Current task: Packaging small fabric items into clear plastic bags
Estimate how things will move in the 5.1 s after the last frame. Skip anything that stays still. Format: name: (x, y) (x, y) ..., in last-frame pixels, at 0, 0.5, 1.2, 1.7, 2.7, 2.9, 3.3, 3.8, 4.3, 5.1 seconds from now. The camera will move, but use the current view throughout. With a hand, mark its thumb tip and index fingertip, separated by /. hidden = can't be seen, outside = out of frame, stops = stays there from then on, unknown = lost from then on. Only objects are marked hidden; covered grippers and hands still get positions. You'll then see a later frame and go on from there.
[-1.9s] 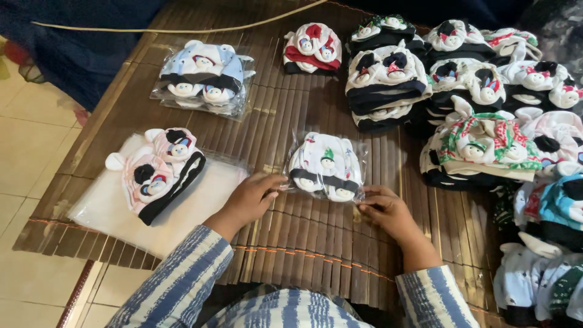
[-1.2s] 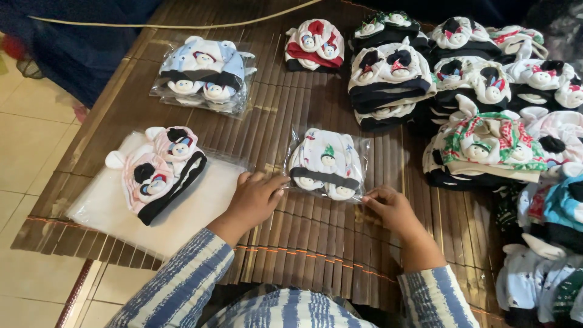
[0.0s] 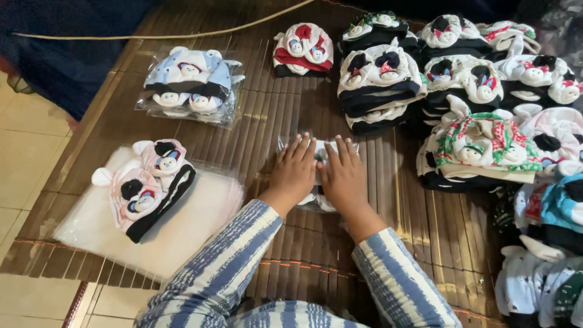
left hand: (314, 163)/(314, 139) (313, 166)/(313, 141) (313, 168)/(312, 144) (313, 167)/(312, 144) (313, 168)/(312, 145) (313, 167)/(312, 145) (313, 168)/(312, 146) (312, 168)/(312, 146) (303, 158)/(302, 136) (314, 164)/(313, 139)

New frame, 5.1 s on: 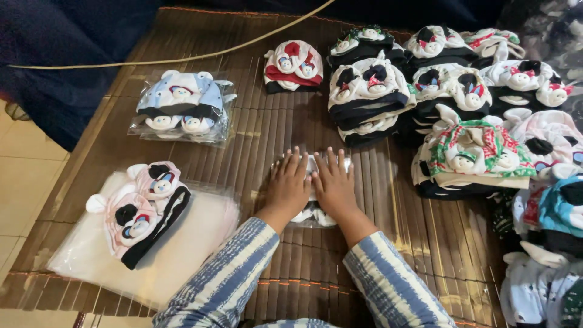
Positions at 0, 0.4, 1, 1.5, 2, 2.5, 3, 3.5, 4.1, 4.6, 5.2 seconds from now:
left hand: (309, 179)/(307, 154) (307, 181)/(307, 155) (306, 181)/(306, 157) (307, 180)/(302, 151) (281, 162)/(276, 147) (312, 200)/(307, 169) (313, 202)/(304, 173) (311, 191)/(300, 165) (307, 190)/(291, 164) (288, 203)/(272, 182) (282, 194)/(285, 198)
right hand: (314, 175)/(314, 154) (313, 177)/(312, 156) (313, 176)/(312, 159) (315, 174)/(315, 156) (337, 163)/(336, 147) (317, 191)/(317, 166) (317, 193)/(314, 172) (328, 183)/(326, 165) (320, 186)/(325, 166) (289, 242)/(291, 198) (295, 236)/(295, 202)

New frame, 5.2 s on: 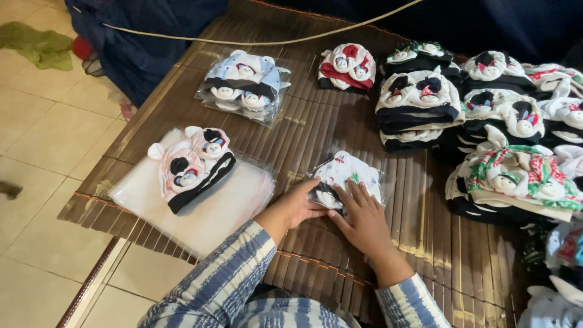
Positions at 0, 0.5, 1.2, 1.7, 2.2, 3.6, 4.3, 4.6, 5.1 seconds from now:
bagged white baby hat set with black brim: (346, 184) (343, 190) (241, 73) (243, 76) (243, 78) (242, 73) (241, 81) stops
pink baby bootie with red cuff: (361, 67) (361, 67) (361, 67) (361, 67) (361, 67) (361, 67) (361, 67) (361, 67) (367, 57)
left hand: (321, 176)/(320, 183) (322, 184)/(314, 176) (211, 67)/(214, 66) (239, 110)/(250, 84) (226, 96)/(248, 106) (241, 105)/(257, 110) (347, 92)/(354, 79) (349, 87)/(358, 70) (343, 71)/(349, 57)
right hand: (328, 214)/(334, 184) (329, 231)/(334, 197) (357, 216)/(364, 192) (354, 215)/(363, 190) (353, 214)/(362, 191) (351, 214)/(362, 190) (345, 216)/(358, 196) (341, 224)/(353, 207) (341, 223)/(354, 204)

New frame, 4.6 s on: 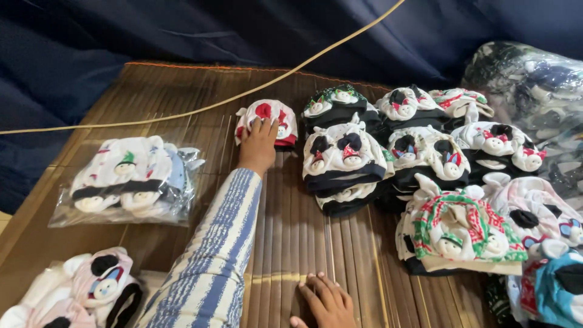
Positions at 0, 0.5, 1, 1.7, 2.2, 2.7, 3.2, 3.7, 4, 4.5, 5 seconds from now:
pink baby hat with red brim: (267, 123) (273, 119) (253, 133) (274, 273) (272, 282) (272, 282) (274, 280) (278, 297) (278, 302) (280, 302) (282, 297)
pink baby bootie with red cuff: (282, 125) (277, 113) (238, 106) (300, 327) (300, 315) (338, 280) (340, 292) (340, 292) (340, 292) (341, 289) (344, 273)
pink baby bootie with red cuff: (261, 114) (261, 108) (264, 171) (272, 307) (261, 320) (217, 285) (219, 282) (221, 288) stops
left hand: (270, 141)/(275, 121) (258, 127)/(260, 112) (226, 118)/(223, 102) (291, 321)/(295, 310) (277, 315)/(284, 309) (240, 292)/(244, 272) (242, 299)/(250, 274) (238, 304)/(251, 275) (238, 306)/(250, 279) (270, 318)/(273, 293) (272, 311)/(278, 293)
right hand: (289, 317)/(301, 286) (287, 319)/(300, 285) (292, 316)/(302, 282) (323, 305)/(322, 298) (316, 305)/(314, 284) (350, 279)/(349, 265) (293, 287)/(288, 279) (299, 313)/(294, 304) (298, 317)/(297, 315) (322, 317)/(314, 300) (340, 298)/(332, 271)

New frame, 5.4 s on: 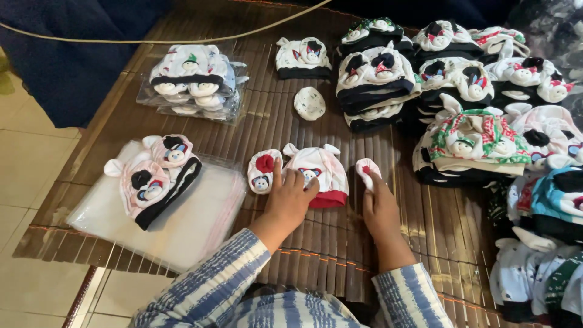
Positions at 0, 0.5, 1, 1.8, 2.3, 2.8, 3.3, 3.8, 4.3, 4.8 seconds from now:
pink baby hat with red brim: (314, 176) (319, 173) (319, 167) (321, 169) (320, 170) (321, 166) (326, 170) (325, 168) (332, 168) (327, 166)
pink baby bootie with red cuff: (368, 173) (385, 171) (324, 189) (335, 197) (333, 198) (346, 199) stops
pink baby bootie with red cuff: (264, 170) (264, 170) (264, 170) (264, 170) (264, 170) (264, 169) (270, 166) (358, 168) (313, 180) (312, 179)
left hand: (307, 191)/(313, 179) (317, 181)/(320, 173) (318, 172)/(322, 160) (318, 184)/(323, 176) (317, 186)/(319, 179) (271, 183)/(271, 161) (324, 192)/(322, 175) (318, 190)/(319, 180) (308, 184)/(305, 172) (304, 170)/(301, 167)
right hand: (368, 194)/(371, 174) (383, 190)/(394, 168) (318, 211)/(307, 194) (334, 210)/(329, 193) (338, 208)/(333, 188) (274, 189)/(274, 158) (264, 189)/(259, 165) (376, 165)/(370, 156) (312, 202)/(302, 181) (313, 207)/(301, 183)

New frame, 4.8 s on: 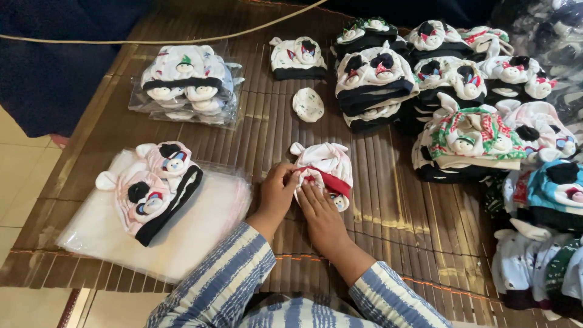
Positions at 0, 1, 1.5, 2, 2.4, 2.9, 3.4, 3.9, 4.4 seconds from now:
pink baby bootie with red cuff: (309, 183) (312, 194) stops
left hand: (299, 174)/(297, 171) (306, 183)/(309, 178) (303, 192)/(308, 182) (305, 198)/(309, 181) (300, 188)/(302, 184) (301, 192)/(304, 189) (308, 187)/(310, 161) (294, 151)/(300, 145) (287, 138)/(292, 134)
right hand: (310, 211)/(298, 188) (308, 207)/(306, 187) (339, 198)/(336, 185) (351, 193)/(349, 185) (351, 195)/(348, 188) (350, 199)/(348, 194) (336, 207)/(332, 196) (324, 191)/(322, 184) (327, 193)/(327, 193)

